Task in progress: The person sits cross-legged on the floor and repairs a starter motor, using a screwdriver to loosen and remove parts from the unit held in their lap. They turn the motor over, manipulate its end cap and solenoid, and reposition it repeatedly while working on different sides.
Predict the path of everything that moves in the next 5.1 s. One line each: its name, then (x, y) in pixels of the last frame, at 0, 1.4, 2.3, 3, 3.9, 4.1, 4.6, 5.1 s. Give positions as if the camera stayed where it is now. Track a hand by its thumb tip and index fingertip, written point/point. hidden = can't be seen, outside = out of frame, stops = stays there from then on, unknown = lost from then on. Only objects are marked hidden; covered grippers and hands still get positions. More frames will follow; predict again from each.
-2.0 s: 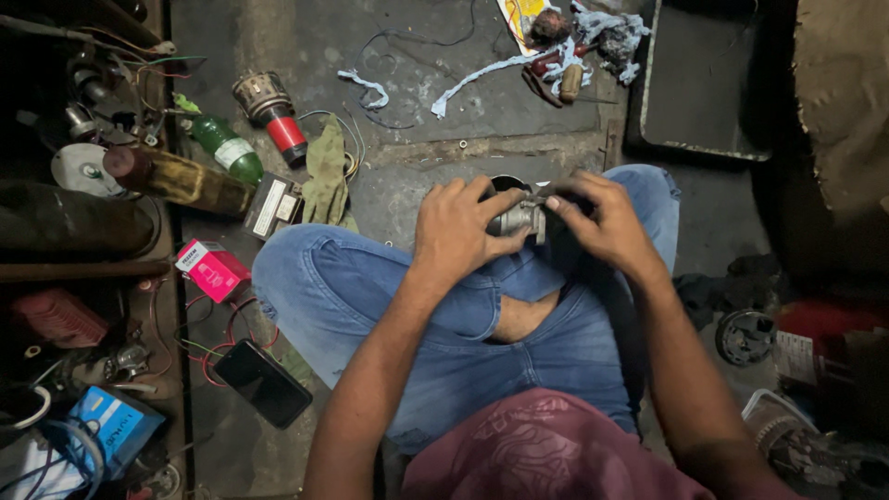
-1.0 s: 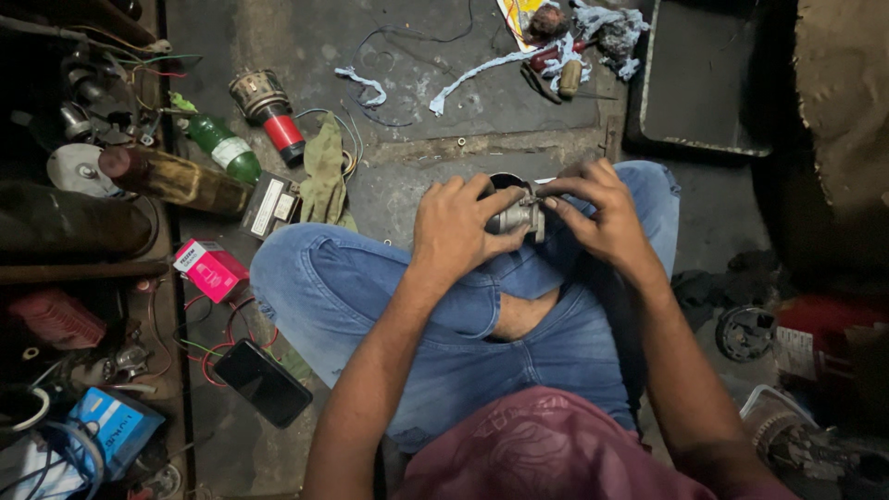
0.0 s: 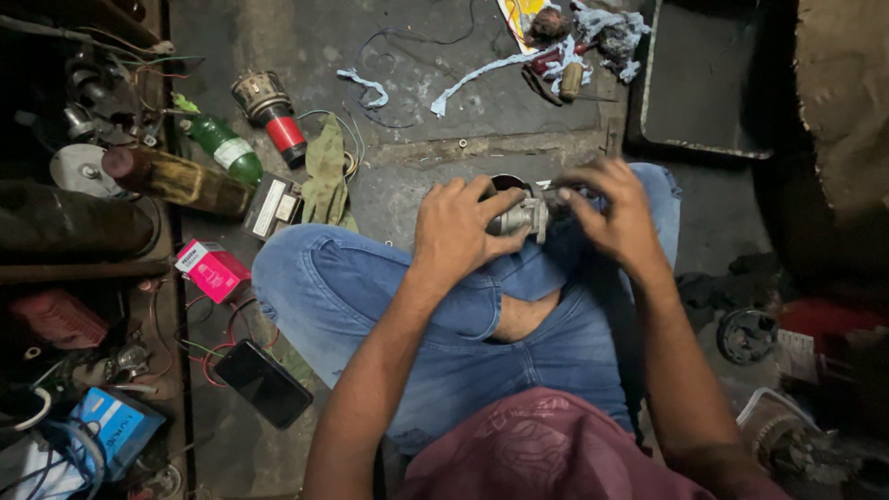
left hand: (523, 235)/(520, 195) (522, 234)/(519, 192) (523, 236)/(502, 187) stops

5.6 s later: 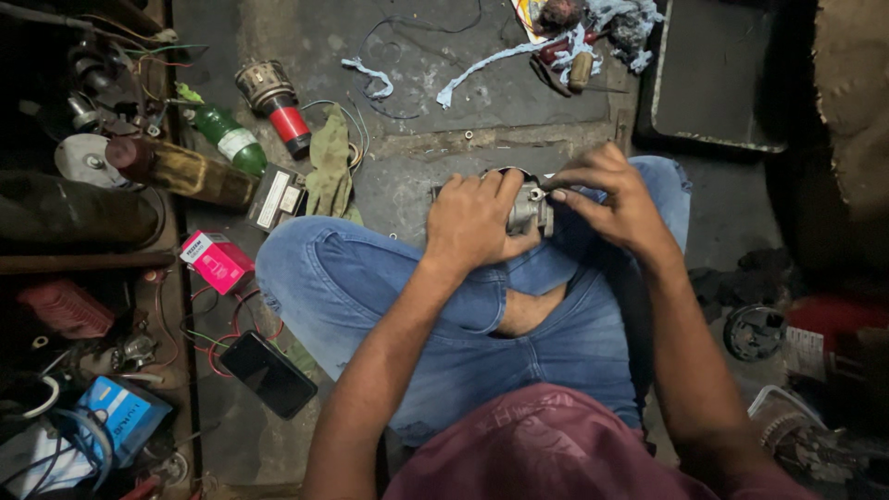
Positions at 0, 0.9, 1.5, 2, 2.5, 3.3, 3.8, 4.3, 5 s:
small metal hand tool: (551, 192) (544, 196) (548, 191) (573, 190) (548, 194) (547, 191) (555, 183) (548, 194) (547, 196)
right hand: (563, 202)/(556, 178) (548, 204)/(547, 186) (548, 196)/(549, 182) (583, 198)/(586, 177) (549, 203)/(549, 182) (550, 198)/(550, 180) (555, 188)/(555, 171) (553, 204)/(550, 182) (548, 206)/(545, 185)

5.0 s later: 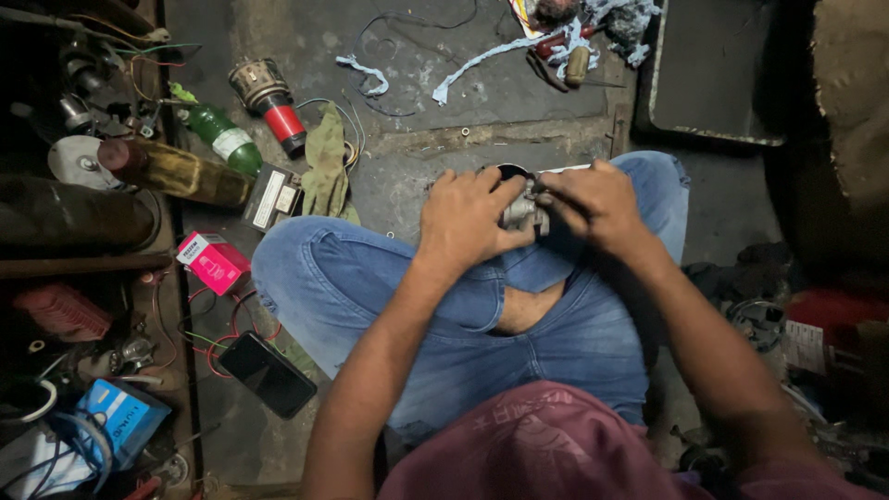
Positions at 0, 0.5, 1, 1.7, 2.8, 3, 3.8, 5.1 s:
right hand: (545, 203)/(542, 182) (546, 207)/(548, 182) (543, 202)/(555, 197) (546, 194)/(554, 196) (551, 198)/(547, 181) (550, 201)/(551, 182) stops

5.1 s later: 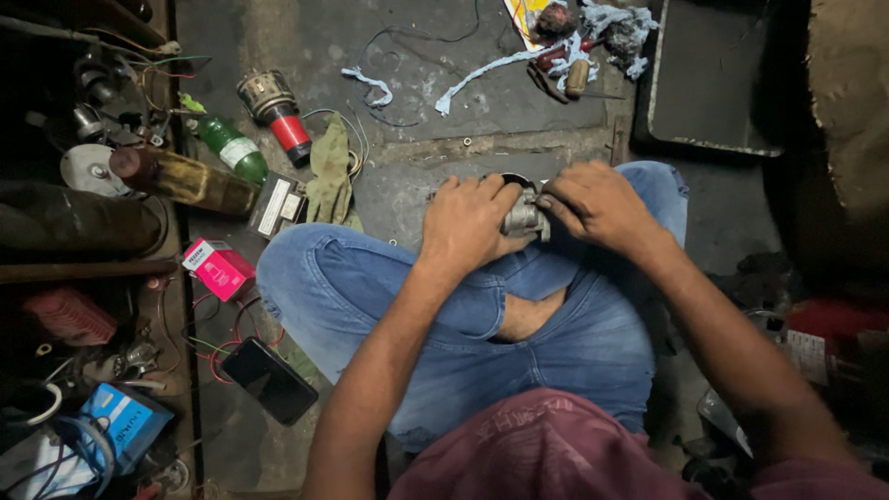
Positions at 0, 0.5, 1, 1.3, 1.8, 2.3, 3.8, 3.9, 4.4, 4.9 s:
small metal hand tool: (542, 196) (540, 194) (563, 174) (544, 193) (544, 192) (543, 192) (548, 197) (549, 199) (545, 201) (556, 197)
left hand: (528, 238)/(514, 197) (528, 236)/(513, 195) (529, 236)/(516, 195) (528, 236)/(511, 196) (528, 236)/(513, 194) (528, 234)/(513, 194) (527, 233)/(512, 191) (526, 234)/(511, 193) (503, 230)/(509, 199) (507, 227)/(513, 194)
right hand: (545, 207)/(551, 197) (539, 200)/(556, 201) (567, 182)/(583, 186) (546, 203)/(555, 195) (547, 206)/(554, 194) (542, 204)/(553, 193) (556, 210)/(557, 194) (560, 211)/(561, 196) (550, 207)/(559, 217) (552, 196)/(554, 193)

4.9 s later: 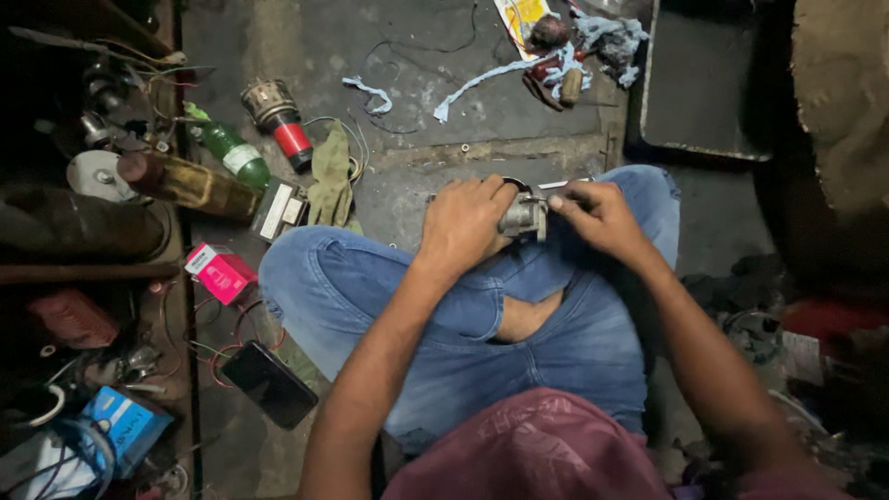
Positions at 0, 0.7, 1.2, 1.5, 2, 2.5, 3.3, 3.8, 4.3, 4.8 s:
small metal hand tool: (551, 199) (565, 198) (594, 208) (570, 185) (557, 184) (546, 179) (536, 169) (543, 167) (544, 193) (540, 194)
right hand: (547, 198)/(549, 195) (575, 200)/(583, 197) (622, 198)/(629, 194) (579, 181)/(596, 190) (571, 177)/(591, 187) (555, 166)/(581, 172) (536, 148)/(536, 142) (544, 144)/(557, 161) (551, 189)/(555, 180) (545, 198)/(548, 194)

